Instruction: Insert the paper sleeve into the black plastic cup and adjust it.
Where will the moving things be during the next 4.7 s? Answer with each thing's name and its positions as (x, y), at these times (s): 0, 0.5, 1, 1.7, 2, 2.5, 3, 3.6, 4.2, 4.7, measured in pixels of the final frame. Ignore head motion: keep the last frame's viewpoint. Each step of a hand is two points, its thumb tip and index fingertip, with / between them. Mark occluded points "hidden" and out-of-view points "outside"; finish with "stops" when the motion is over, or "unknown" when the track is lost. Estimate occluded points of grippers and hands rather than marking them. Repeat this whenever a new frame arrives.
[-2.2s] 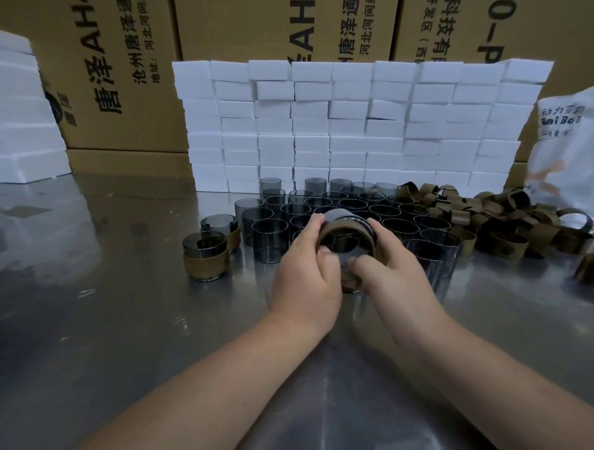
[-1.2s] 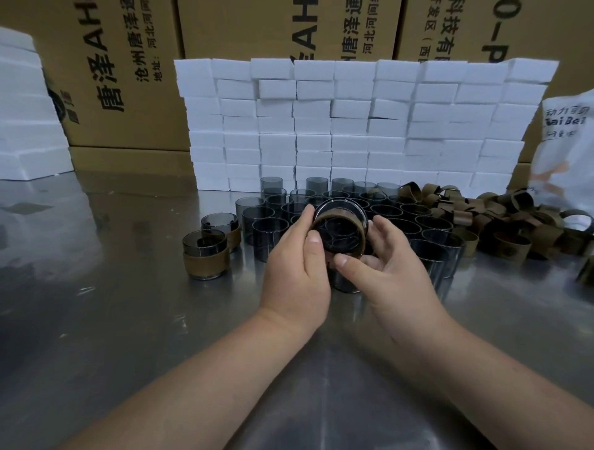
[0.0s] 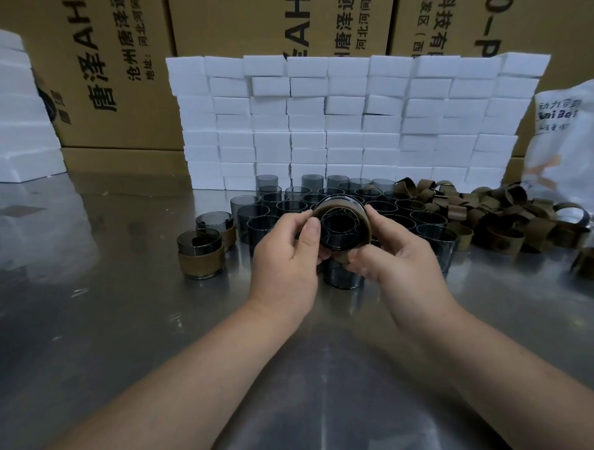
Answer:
dark translucent plastic cup: (341, 224) (343, 227) (345, 228) (344, 226) (339, 221) (337, 225) (335, 226) (336, 249) (331, 256) (333, 259)
brown paper sleeve: (341, 224) (343, 224) (345, 225) (346, 222) (338, 217) (339, 221) (335, 224) (340, 246) (333, 252) (335, 251)
left hand: (315, 217)/(327, 221) (314, 214)/(324, 229) (320, 214)/(329, 232) (317, 212)/(344, 221) (314, 210)/(341, 216) (313, 212)/(338, 214) (313, 213)/(339, 210) (326, 232)/(334, 227) (326, 234)/(317, 246) (327, 234)/(316, 250)
right hand: (344, 260)/(350, 205) (356, 251)/(348, 207) (352, 245)/(344, 213) (349, 233)/(350, 200) (356, 214)/(333, 223) (366, 221)/(331, 223) (351, 233)/(334, 218) (338, 251)/(351, 196) (329, 256)/(329, 221) (337, 259)/(329, 230)

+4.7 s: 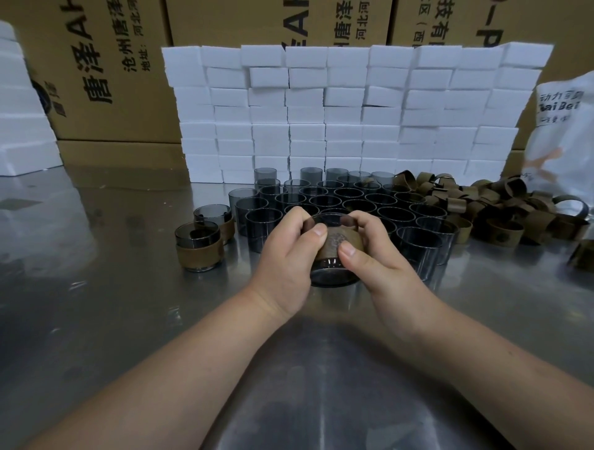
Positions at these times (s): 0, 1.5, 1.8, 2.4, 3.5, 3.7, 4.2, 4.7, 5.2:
dark translucent plastic cup: (332, 250) (346, 236) (347, 236) (322, 240) (232, 237) (227, 244) stops
brown paper sleeve: (334, 243) (346, 224) (347, 224) (322, 242) (237, 251) (226, 253) stops
left hand: (326, 225)/(315, 242) (360, 243)/(336, 185) (361, 242)/(336, 183) (330, 226)/(326, 220) (250, 234)/(256, 233) (271, 231)/(261, 199) (308, 246)/(305, 209) (310, 245)/(310, 227) (307, 244)/(304, 232)
right hand: (336, 250)/(329, 221) (365, 221)/(360, 184) (364, 221)/(361, 186) (347, 230)/(339, 190) (366, 228)/(360, 228) (385, 221)/(376, 223) (488, 194)/(487, 184) (480, 228)/(486, 206) (460, 239)/(463, 235)

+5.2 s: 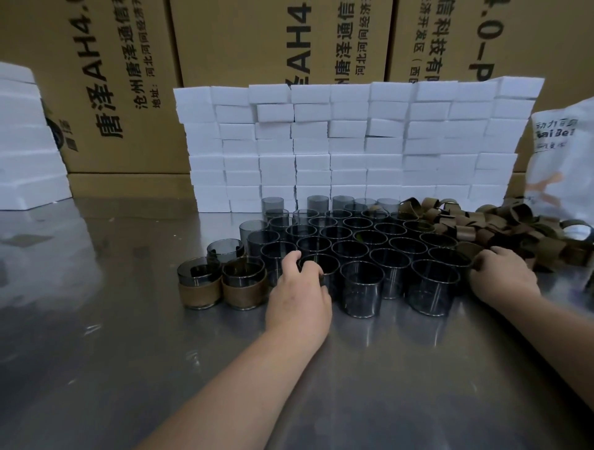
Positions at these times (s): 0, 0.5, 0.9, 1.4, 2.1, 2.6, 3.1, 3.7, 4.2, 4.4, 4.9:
dark translucent plastic cup: (320, 272) (319, 253) (312, 256) (332, 266) (362, 253) (352, 261) (360, 264) (361, 265) (361, 268) (360, 270) (362, 273)
brown paper sleeve: (471, 254) (550, 203) (381, 262) (377, 274) (377, 273) (352, 272) (357, 271) stops
left hand: (322, 280)/(319, 267) (292, 245)/(298, 252) (267, 242)/(290, 253) (291, 243)/(307, 254) (379, 279)/(325, 223) (328, 278)/(324, 230) (337, 255)/(334, 236) (338, 246)/(335, 232) (338, 247)/(345, 251) (339, 245)/(342, 260) (346, 243)/(335, 246)
right hand: (473, 268)/(474, 264) (524, 197)/(532, 222) (386, 257)/(375, 253) (383, 258)/(352, 242) (378, 260)/(365, 238) (346, 280)/(351, 244) (352, 279)/(348, 252) (361, 284)/(372, 239) (361, 283)/(364, 246) (361, 284)/(361, 247) (363, 281)/(353, 257)

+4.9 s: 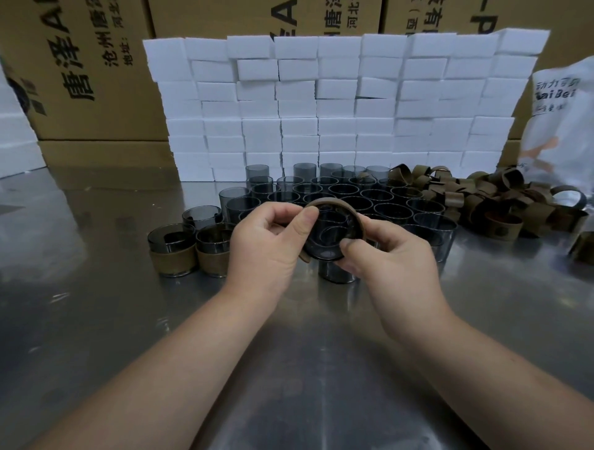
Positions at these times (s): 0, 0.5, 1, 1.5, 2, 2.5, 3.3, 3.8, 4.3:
dark translucent plastic cup: (330, 230) (321, 228) (321, 233) (321, 233) (325, 232) (332, 239) (328, 251) stops
brown paper sleeve: (331, 227) (322, 225) (322, 224) (322, 222) (326, 217) (333, 240) (329, 250) (329, 250) (322, 255)
left hand: (319, 201)/(309, 206) (286, 193)/(321, 220) (290, 201)/(325, 217) (292, 202)/(310, 218) (298, 200)/(328, 203) (321, 232)/(329, 216) (320, 226)/(315, 242) (319, 224)/(312, 246) (314, 229)/(321, 231)
right hand: (339, 243)/(329, 219) (346, 224)/(339, 208) (347, 218)/(315, 216) (350, 217)/(314, 219) (354, 222)/(324, 208) (351, 226)/(342, 190) (347, 232)/(327, 236) (347, 235)/(330, 242) (334, 234)/(324, 230)

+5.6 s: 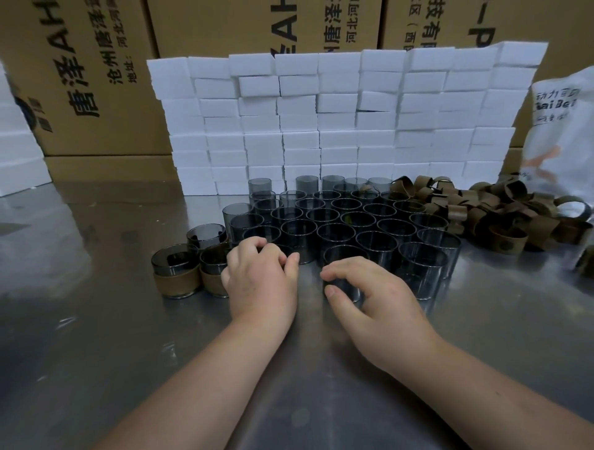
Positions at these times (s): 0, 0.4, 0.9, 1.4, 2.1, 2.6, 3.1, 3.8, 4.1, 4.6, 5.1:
dark translucent plastic cup: (342, 272) (340, 274) (338, 279) (349, 276) (328, 254) (343, 257) (341, 258) (342, 262) (326, 248) (323, 248) (344, 247)
brown paper sleeve: (507, 240) (507, 240) (507, 240) (507, 240) (507, 240) hidden hidden hidden (481, 189) (374, 273) (367, 275)
left hand: (293, 250)/(285, 265) (284, 252)/(285, 242) (342, 288)/(341, 235) (371, 298)/(340, 233) (352, 262)/(286, 215) (363, 268)/(307, 216) (354, 269)/(310, 218) (356, 276)/(316, 221) (343, 261)/(299, 202) (319, 261)/(304, 227) (340, 263)/(335, 213)
right hand: (322, 285)/(311, 276) (338, 271)/(327, 264) (343, 265)/(331, 255) (357, 252)/(348, 250) (501, 242)/(528, 220) (446, 239)/(472, 201) (458, 238)/(466, 216) (481, 236)/(485, 215) (480, 192)/(502, 151) (379, 258)/(358, 234) (374, 257)/(360, 230)

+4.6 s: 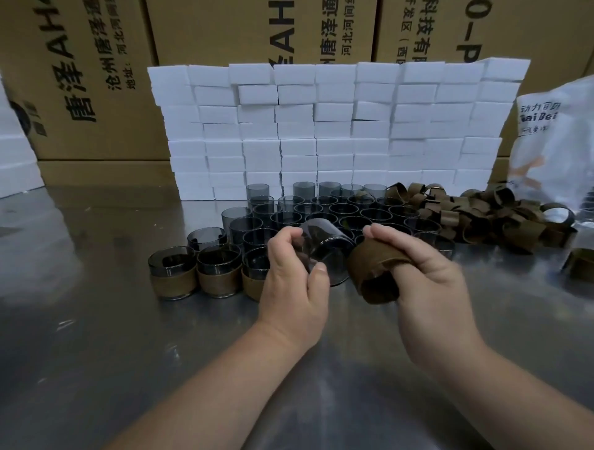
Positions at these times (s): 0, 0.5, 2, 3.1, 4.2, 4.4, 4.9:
dark translucent plastic cup: (326, 249) (348, 247) (349, 247) (344, 251) (350, 252) stops
brown paper sleeve: (379, 270) (371, 274) (339, 256) (344, 256) (351, 251) (352, 252) (357, 250)
left hand: (323, 261)/(307, 228) (346, 260)/(338, 215) (316, 261)/(309, 214) (312, 239)/(319, 237) (320, 231)/(322, 222) (317, 235)/(322, 223) (332, 239)/(332, 235)
right hand: (380, 258)/(362, 234) (375, 258)/(362, 231) (336, 293)/(376, 214) (334, 286)/(360, 226) (351, 278)/(365, 229) (352, 279)/(366, 232) (361, 281)/(362, 232)

